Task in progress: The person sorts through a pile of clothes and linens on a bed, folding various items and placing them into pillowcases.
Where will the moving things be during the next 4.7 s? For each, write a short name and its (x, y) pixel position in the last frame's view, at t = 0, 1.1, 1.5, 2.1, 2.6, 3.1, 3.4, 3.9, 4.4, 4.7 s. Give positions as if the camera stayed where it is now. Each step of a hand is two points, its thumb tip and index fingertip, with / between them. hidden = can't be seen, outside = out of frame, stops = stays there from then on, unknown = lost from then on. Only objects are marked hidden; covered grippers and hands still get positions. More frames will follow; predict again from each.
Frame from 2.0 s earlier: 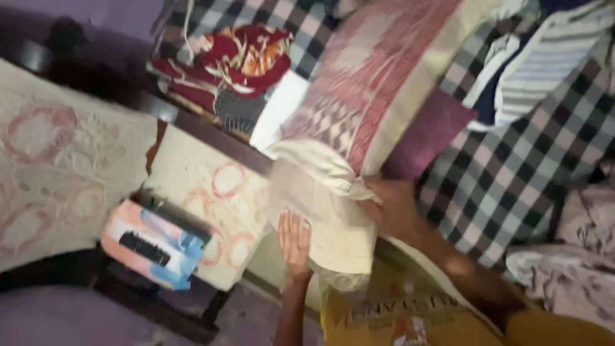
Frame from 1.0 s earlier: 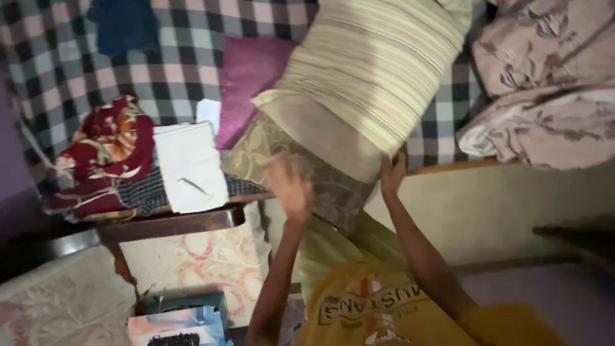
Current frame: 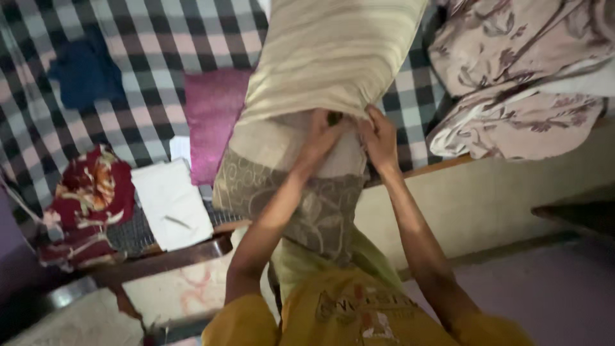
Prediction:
brown patterned pillow: (290, 183) (340, 174) (351, 183) (358, 184) (386, 178) (308, 170) (309, 165) (304, 140) (322, 154) (323, 171)
cream pillowcase with red print: (332, 56) (342, 65) (363, 82) (372, 88) (371, 103) (315, 101) (318, 95) (326, 78) (341, 98) (339, 112)
left hand: (351, 130)/(346, 104) (385, 111)/(382, 94) (361, 163)/(361, 145) (307, 125)/(304, 117) (329, 185)/(331, 170) (281, 196)/(276, 182) (334, 203)/(343, 183) (342, 153)/(342, 129) (387, 155)/(391, 137) (342, 213)/(342, 195)
right hand: (364, 122)/(362, 116) (381, 161)/(383, 154) (410, 177)/(420, 170) (316, 198)/(318, 182) (338, 182)/(349, 163) (342, 177)/(356, 155) (363, 153)/(368, 145) (376, 131)/(375, 132) (402, 186)/(408, 187) (403, 198)/(410, 194)

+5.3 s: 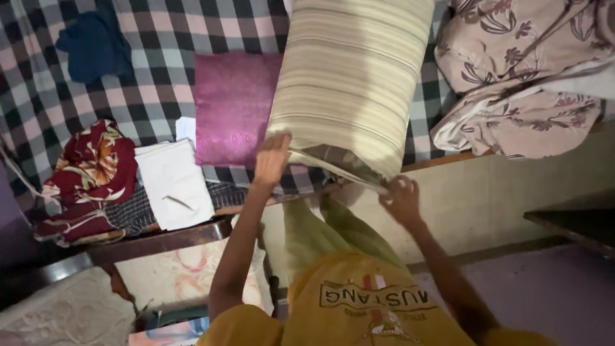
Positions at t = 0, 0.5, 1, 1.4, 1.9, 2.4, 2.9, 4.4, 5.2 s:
cream pillowcase with red print: (351, 82) (352, 45) (383, 30) (389, 61) (378, 66) (379, 72) (372, 73) (401, 99) outside
left hand: (286, 151)/(284, 132) (280, 146)/(269, 134) (388, 138)/(390, 97) (428, 170)/(427, 157) (377, 174)/(385, 150) (378, 172)/(376, 160) (368, 175)/(364, 159) (330, 105)/(332, 109) outside
right hand: (383, 196)/(389, 184) (388, 163)/(410, 143) (363, 150)/(361, 139) (444, 165)/(430, 158) (423, 156)/(415, 154) (416, 171)/(430, 155) (415, 174)/(408, 166) (432, 144)/(429, 132) (248, 240)/(232, 226)

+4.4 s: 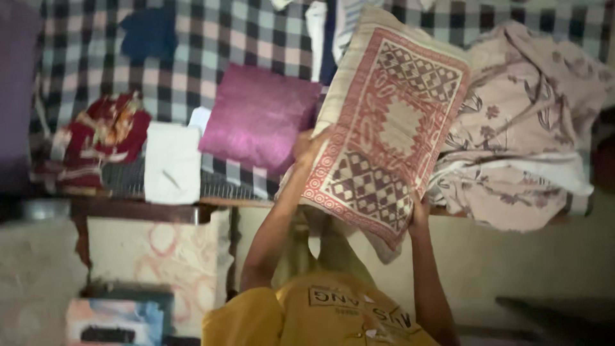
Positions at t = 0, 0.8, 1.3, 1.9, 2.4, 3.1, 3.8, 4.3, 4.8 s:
cream pillowcase with red print: (386, 133) outside outside outside outside (12, 226) stops
white and blue striped pillowcase: (332, 34) (332, 34) (332, 34) (332, 34) (332, 34) (332, 34) (342, 16) (329, 11) (313, 100)
left hand: (328, 126)/(330, 131) outside outside (21, 344)/(33, 331) outside (225, 165)/(227, 166) (298, 146)/(289, 105) (300, 137)/(293, 98) (313, 116)/(311, 119)
right hand: (411, 188)/(413, 179) (221, 226)/(210, 210) (131, 239)/(128, 229) outside (110, 255)/(106, 248) (260, 187)/(258, 181) (336, 95)/(350, 83) (330, 90)/(340, 91) (307, 209)/(310, 200)

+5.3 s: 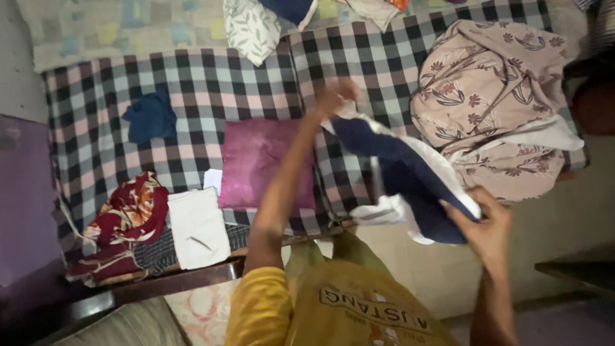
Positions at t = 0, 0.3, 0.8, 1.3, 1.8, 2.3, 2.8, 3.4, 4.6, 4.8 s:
white and blue striped pillowcase: (408, 178) (430, 200) (456, 225) (407, 149) (301, 167) (291, 154) (245, 62) (281, 167) (304, 155) (311, 151)
left hand: (345, 99)/(347, 90) (366, 170)/(368, 148) (375, 208)/(379, 196) (237, 67)/(240, 51) (228, 182)/(212, 182) (261, 207)/(257, 211) (131, 121)/(122, 107) (214, 198)/(211, 190) (281, 179)/(259, 166) (307, 180)/(286, 168)
right hand: (448, 204)/(456, 198) (471, 220)/(480, 212) (517, 229)/(536, 228) (489, 244)/(495, 214) (315, 237)/(309, 219) (345, 140)/(362, 139) (371, 64)/(383, 28) (367, 180)/(371, 173) (305, 209)/(321, 185) (299, 201)/(314, 176)

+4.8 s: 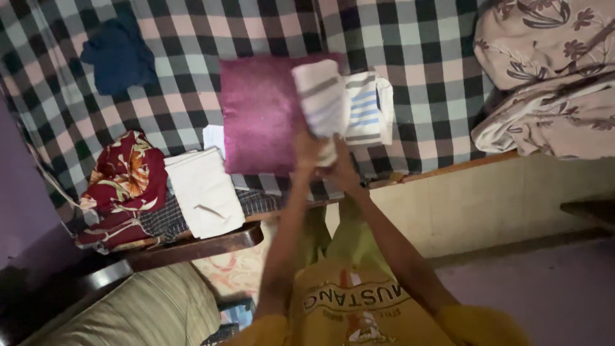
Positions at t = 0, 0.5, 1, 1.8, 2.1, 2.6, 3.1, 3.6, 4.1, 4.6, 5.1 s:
white and blue striped pillowcase: (341, 108) (373, 125) (394, 121) (405, 115) stops
red floral pillowcase: (125, 175) (125, 175) (125, 175) (125, 175) (118, 174) (116, 218) (175, 129) (267, 123) (272, 115) (263, 121) (146, 27)
left hand: (332, 137)/(305, 120) (369, 135)/(357, 128) (382, 142)/(372, 129) (169, 182)/(142, 190) (135, 164)/(127, 158) (78, 220)/(55, 197) (25, 156)/outside (194, 187)/(172, 191) (256, 185)/(240, 183) (213, 188)/(209, 184) outside
right hand: (323, 162)/(341, 133) (381, 157)/(371, 149) (456, 166)/(461, 156) (271, 202)/(266, 194) (232, 181)/(230, 169) (141, 132)/(117, 118) (345, 158)/(326, 139) (305, 196)/(297, 184) (295, 63)/(305, 51) (312, 13)/(321, 3) outside

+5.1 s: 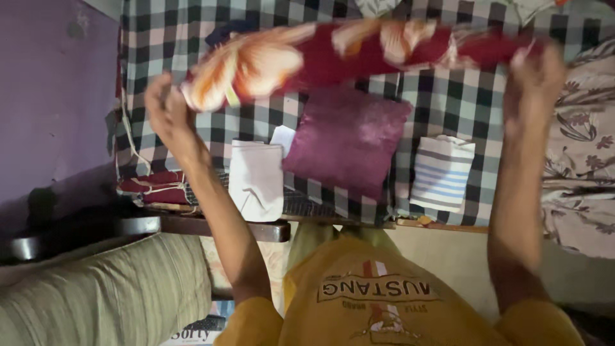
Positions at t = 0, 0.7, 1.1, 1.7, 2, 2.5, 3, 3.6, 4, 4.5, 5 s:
red floral pillowcase: (360, 56) (341, 127) (342, 130) (369, 116) (367, 125) (400, 142) (437, 175) (469, 192) stops
left hand: (181, 94)/(168, 80) (249, 118)/(241, 108) (269, 158)/(278, 154) (353, 153)/(340, 133) (343, 149)/(341, 142) (392, 151)/(379, 136) (422, 176)/(409, 160) outside outside outside outside
right hand: (509, 65)/(522, 58) (422, 121)/(431, 115) (309, 176)/(310, 148) (365, 169)/(381, 155) (340, 178)/(354, 148) (387, 178)/(387, 170) (460, 263)/(448, 253) outside outside outside outside

